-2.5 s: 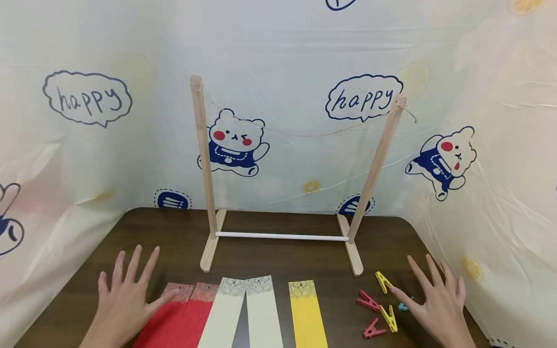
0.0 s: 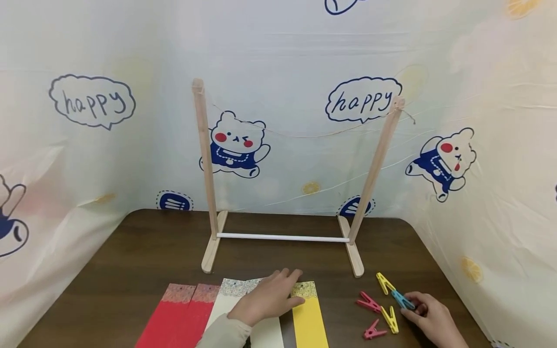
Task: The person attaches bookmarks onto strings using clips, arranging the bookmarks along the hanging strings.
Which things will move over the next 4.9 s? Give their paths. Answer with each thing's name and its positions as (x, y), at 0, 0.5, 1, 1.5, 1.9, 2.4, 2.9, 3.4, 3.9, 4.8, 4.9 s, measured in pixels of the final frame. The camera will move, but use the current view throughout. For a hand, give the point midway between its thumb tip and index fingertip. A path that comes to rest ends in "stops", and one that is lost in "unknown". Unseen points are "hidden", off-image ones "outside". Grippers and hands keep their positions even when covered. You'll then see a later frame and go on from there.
yellow bookmark: (310, 320) (309, 321) (311, 323) (312, 325) (321, 323) (314, 302) (284, 270) (261, 262) (245, 253) (220, 229) (218, 226)
blue clip: (403, 301) (400, 300) (400, 300) (400, 300) (400, 299) (408, 291) (407, 279) (388, 258) (376, 245) (335, 215) (330, 212)
left hand: (295, 289) (297, 300) (293, 300) (290, 299) (302, 291) (294, 270) (270, 239) (253, 227) (238, 219) (210, 197) (206, 193)
right hand: (394, 307) (393, 305) (392, 305) (392, 304) (392, 302) (406, 294) (404, 280) (385, 260) (373, 247) (334, 218) (328, 215)

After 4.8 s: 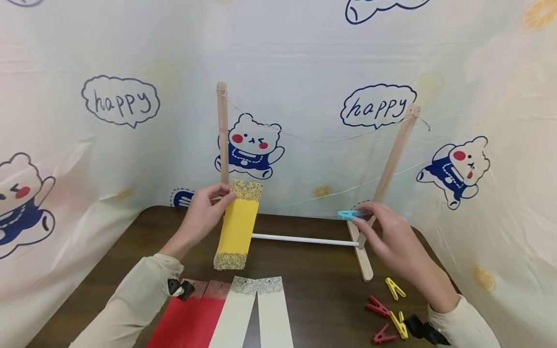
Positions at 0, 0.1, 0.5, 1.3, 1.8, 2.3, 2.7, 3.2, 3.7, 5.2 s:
yellow bookmark: (238, 225) (236, 222) (229, 204) (222, 168) (223, 157) (221, 151) (219, 149) (218, 150) (220, 150) (222, 144)
blue clip: (352, 215) (347, 212) (323, 188) (282, 131) (253, 108) (246, 102) (241, 103) stops
left hand: (228, 195) (224, 191) (217, 173) (207, 134) (209, 121) (209, 116) (209, 114) (206, 116) (208, 114) (196, 217)
right hand: (349, 219) (343, 215) (318, 189) (274, 133) (246, 105) (238, 98) (233, 98) (235, 94) (233, 99) (294, 219)

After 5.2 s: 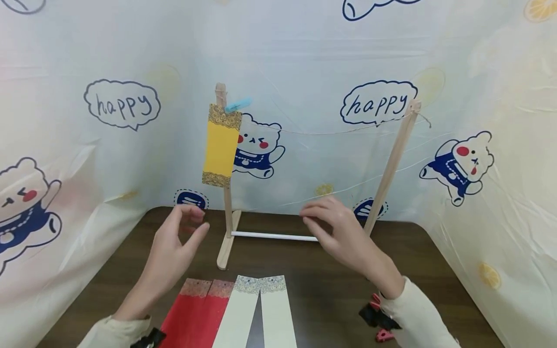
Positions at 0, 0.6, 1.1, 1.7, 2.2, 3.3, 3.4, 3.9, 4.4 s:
white bookmark: (278, 316) (278, 316) (278, 316) (278, 316) (286, 324) (283, 299) (283, 298) (281, 288) (277, 278)
yellow clip: (403, 321) (403, 321) (403, 321) (403, 321) (403, 321) (401, 310) (403, 310) (407, 317) (405, 306)
left hand: (196, 217) (226, 293) (235, 303) (270, 284) (269, 290) (267, 257) (268, 256) (265, 249) (257, 241)
right hand: (292, 219) (349, 275) (396, 289) (392, 295) (391, 295) (384, 309) (388, 310) (390, 306) (395, 300)

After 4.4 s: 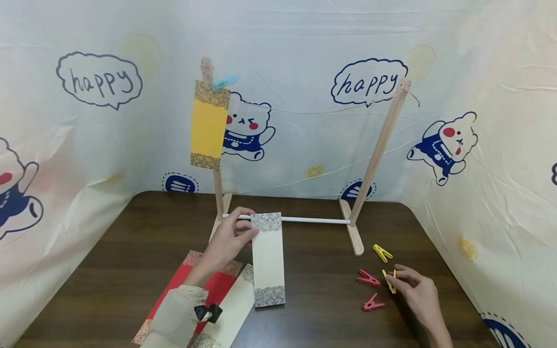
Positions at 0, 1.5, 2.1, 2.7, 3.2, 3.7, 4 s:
white bookmark: (268, 259) (241, 235) (236, 200) (240, 181) (243, 170) (243, 161) (244, 155)
yellow clip: (390, 281) (353, 228) (320, 193) (302, 168) (292, 141) (281, 114) (275, 99)
left hand: (248, 224) (222, 211) (219, 174) (226, 154) (227, 141) (228, 131) (228, 125)
right hand: (381, 276) (345, 228) (310, 197) (299, 171) (285, 136) (273, 111) (266, 95)

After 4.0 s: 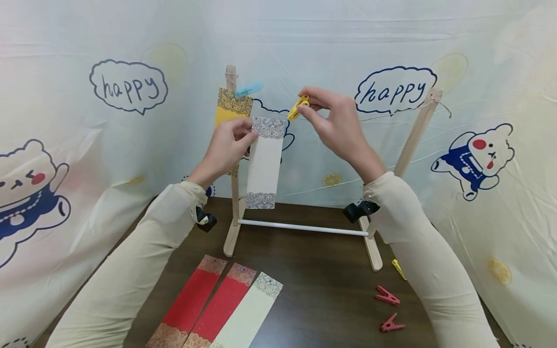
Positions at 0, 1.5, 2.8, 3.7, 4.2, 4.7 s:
yellow clip: (298, 107) (280, 107) (270, 119) stops
left hand: (249, 131) (254, 126) (237, 144) (232, 186) (232, 219) (242, 259)
right hand: (289, 103) (271, 95) (280, 117) (331, 191) (361, 223) (383, 258)

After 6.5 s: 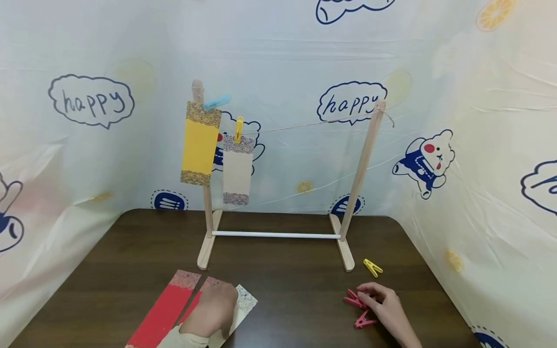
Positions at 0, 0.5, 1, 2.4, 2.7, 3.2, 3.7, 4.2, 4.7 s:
white bookmark: (233, 320) (232, 318) (236, 315) (244, 285) (244, 285) (245, 280) (247, 268) (241, 252) (236, 241)
red clip: (355, 300) (355, 300) (355, 298) (357, 299) (360, 293) (366, 284) (364, 275) (361, 250) (350, 229)
left hand: (216, 323) (215, 319) (228, 304) (244, 260) (242, 258) (244, 259) (244, 246) (238, 236) (231, 225)
right hand: (349, 291) (350, 292) (349, 291) (347, 302) (351, 297) (357, 283) (358, 276) (354, 249) (345, 231)

